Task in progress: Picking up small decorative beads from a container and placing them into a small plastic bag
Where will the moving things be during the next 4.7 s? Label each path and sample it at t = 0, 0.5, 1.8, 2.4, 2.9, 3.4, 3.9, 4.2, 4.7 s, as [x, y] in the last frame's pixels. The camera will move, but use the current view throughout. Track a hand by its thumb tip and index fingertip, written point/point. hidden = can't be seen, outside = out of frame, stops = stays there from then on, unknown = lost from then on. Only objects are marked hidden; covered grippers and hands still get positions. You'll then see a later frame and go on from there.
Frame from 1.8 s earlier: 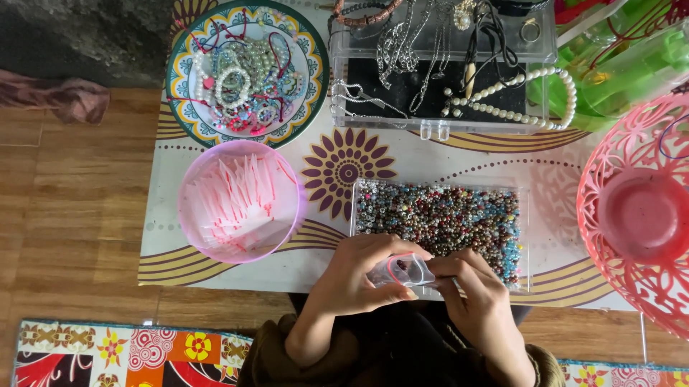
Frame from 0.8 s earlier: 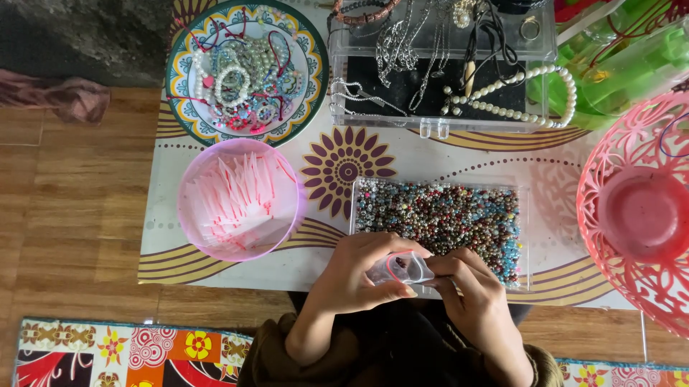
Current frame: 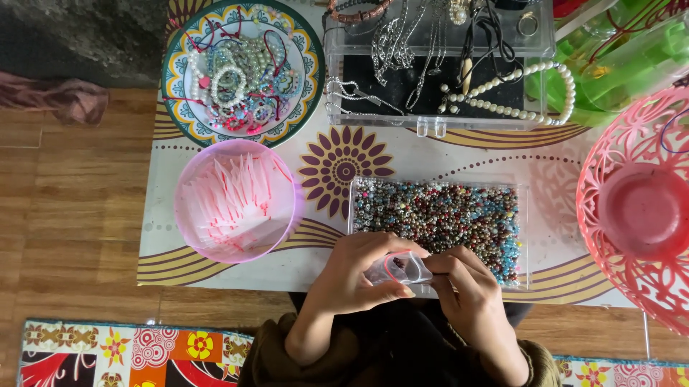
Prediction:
small clear zip bag with red seal: [397, 269] [393, 267] [380, 256] [389, 261] [389, 262] [389, 268] [388, 280] [438, 266] [454, 281]
metal tweezers: [434, 273] [439, 273] [412, 266] [427, 263] [420, 268] [428, 280] [435, 271] [470, 278] [528, 291]
left hand: [410, 292]/[421, 252] [411, 291]/[422, 255] [384, 270]/[403, 240] [399, 280]/[409, 242] [396, 282]/[407, 243] [411, 290]/[411, 250] [350, 282]/[425, 294] [401, 298]/[456, 217] [466, 305]/[460, 252]
right hand: [433, 266]/[428, 270] [477, 294]/[468, 288] [405, 265]/[408, 267] [430, 258]/[419, 257] [426, 259]/[419, 264] [452, 288]/[453, 294] [448, 296]/[436, 262] [438, 286]/[442, 264] [553, 278]/[527, 280]

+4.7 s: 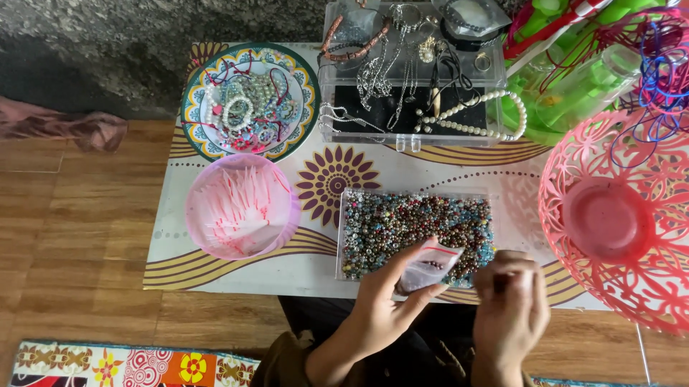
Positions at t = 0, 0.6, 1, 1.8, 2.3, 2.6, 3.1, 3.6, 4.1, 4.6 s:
small clear zip bag with red seal: [428, 268] [447, 321] [434, 333] [427, 331] [428, 329] [419, 302] [368, 261] [403, 257] [423, 258] [430, 264]
metal tweezers: [500, 283] [505, 351] [453, 345] [448, 342] [446, 340] [471, 309] [507, 266] [505, 255] [504, 254] [498, 246]
left hand: [440, 289]/[433, 242] [441, 312]/[439, 279] [441, 322]/[416, 285] [433, 321]/[404, 284] [436, 321]/[404, 282] [433, 308]/[394, 263] [391, 265]/[393, 250] [419, 257]/[420, 245] [446, 263]/[438, 249] [453, 263]/[442, 256]
right hand: [520, 270]/[498, 273] [530, 352]/[548, 368] [510, 363]/[487, 368] [477, 331]/[454, 339] [487, 350]/[475, 365] unknown

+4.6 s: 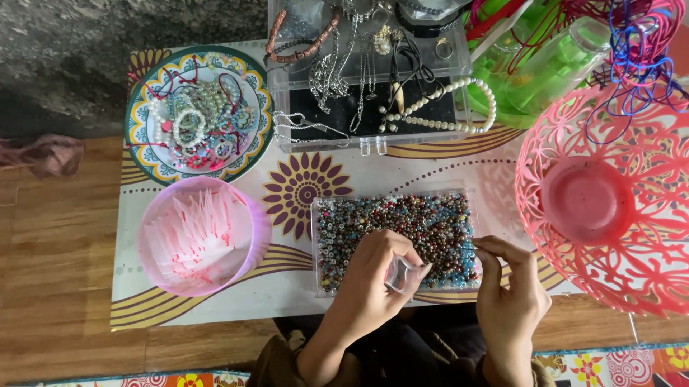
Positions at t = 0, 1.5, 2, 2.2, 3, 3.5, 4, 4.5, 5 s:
small clear zip bag with red seal: [404, 275] [415, 269] [417, 265] [415, 263] [416, 258] [428, 259] [436, 257] stops
metal tweezers: [474, 245] [460, 238] [482, 271] [477, 278] [479, 261] [475, 236] [486, 255] [476, 240] [475, 239]
left hand: [427, 271]/[415, 266] [435, 259]/[419, 256] [432, 250]/[419, 251] [435, 249]/[419, 248] [431, 247]/[418, 247] [446, 251]/[429, 246] [451, 248]/[438, 243] [453, 255]/[439, 241] [454, 254]/[439, 243]
right hand: [489, 248]/[489, 246] [479, 240]/[475, 240] [503, 272]/[501, 290] [485, 276]/[493, 287] [490, 257]/[491, 269] [496, 240]/[494, 240] [509, 263]/[505, 277] [504, 246]/[501, 246] [497, 241]/[497, 241]

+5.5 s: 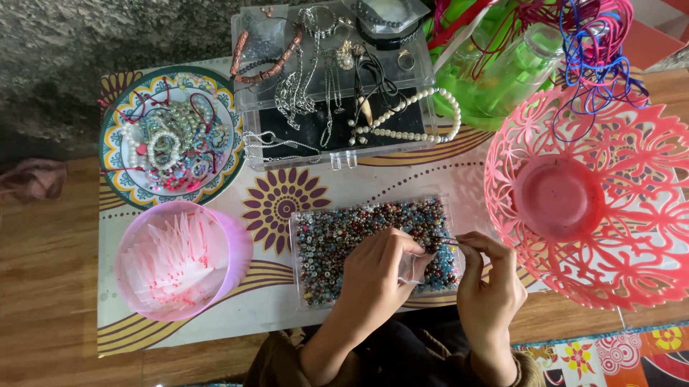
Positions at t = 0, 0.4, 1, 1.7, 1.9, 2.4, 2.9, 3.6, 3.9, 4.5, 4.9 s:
metal tweezers: [450, 241] [467, 259] [455, 234] [451, 225] [443, 217] [447, 224] [462, 239] [435, 210] [435, 209] [442, 222] [429, 206]
right hand: [474, 244]/[474, 243] [484, 267]/[486, 275] [472, 236]/[470, 235] [467, 233]/[469, 230] [454, 224]/[456, 217] [469, 231]/[471, 230] [474, 252]/[467, 258] [445, 216]/[446, 208] [445, 216]/[446, 208] [458, 230]/[463, 226] [439, 214]/[441, 206]

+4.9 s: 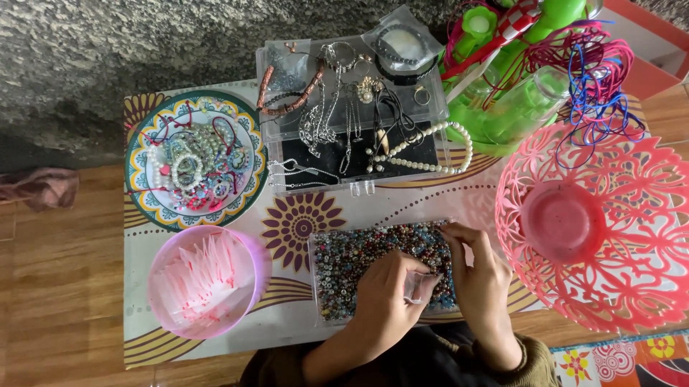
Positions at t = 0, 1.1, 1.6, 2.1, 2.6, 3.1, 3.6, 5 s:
metal tweezers: [440, 230] [459, 270] [463, 273] [457, 272] [471, 282] [463, 274] [469, 280] [471, 282]
right hand: [450, 239]/[451, 231] [476, 275]/[476, 271] [478, 277]/[476, 276] [471, 275]/[466, 272] [495, 284]/[492, 292] [480, 278]/[478, 272] [488, 283]/[484, 287] [489, 288]/[489, 290]

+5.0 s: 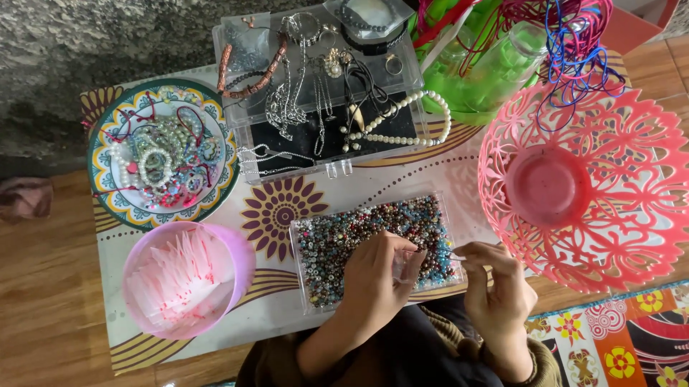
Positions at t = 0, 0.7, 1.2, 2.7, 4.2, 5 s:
small clear zip bag with red seal: [407, 266] [406, 266] [407, 267] [402, 265] [400, 264] [383, 265]
metal tweezers: [455, 256] [449, 248] [444, 277] [442, 262] [427, 252] [432, 260]
left hand: [423, 255]/[410, 251] [422, 255]/[409, 251] [418, 254]/[410, 250] [417, 252]/[406, 252] [413, 253]/[405, 248] [400, 251]/[390, 249]
right hand: [474, 260]/[474, 262] [467, 250]/[463, 250] [477, 274]/[475, 289] [460, 262]/[452, 261] [448, 253]/[440, 250] [448, 259]/[440, 257]

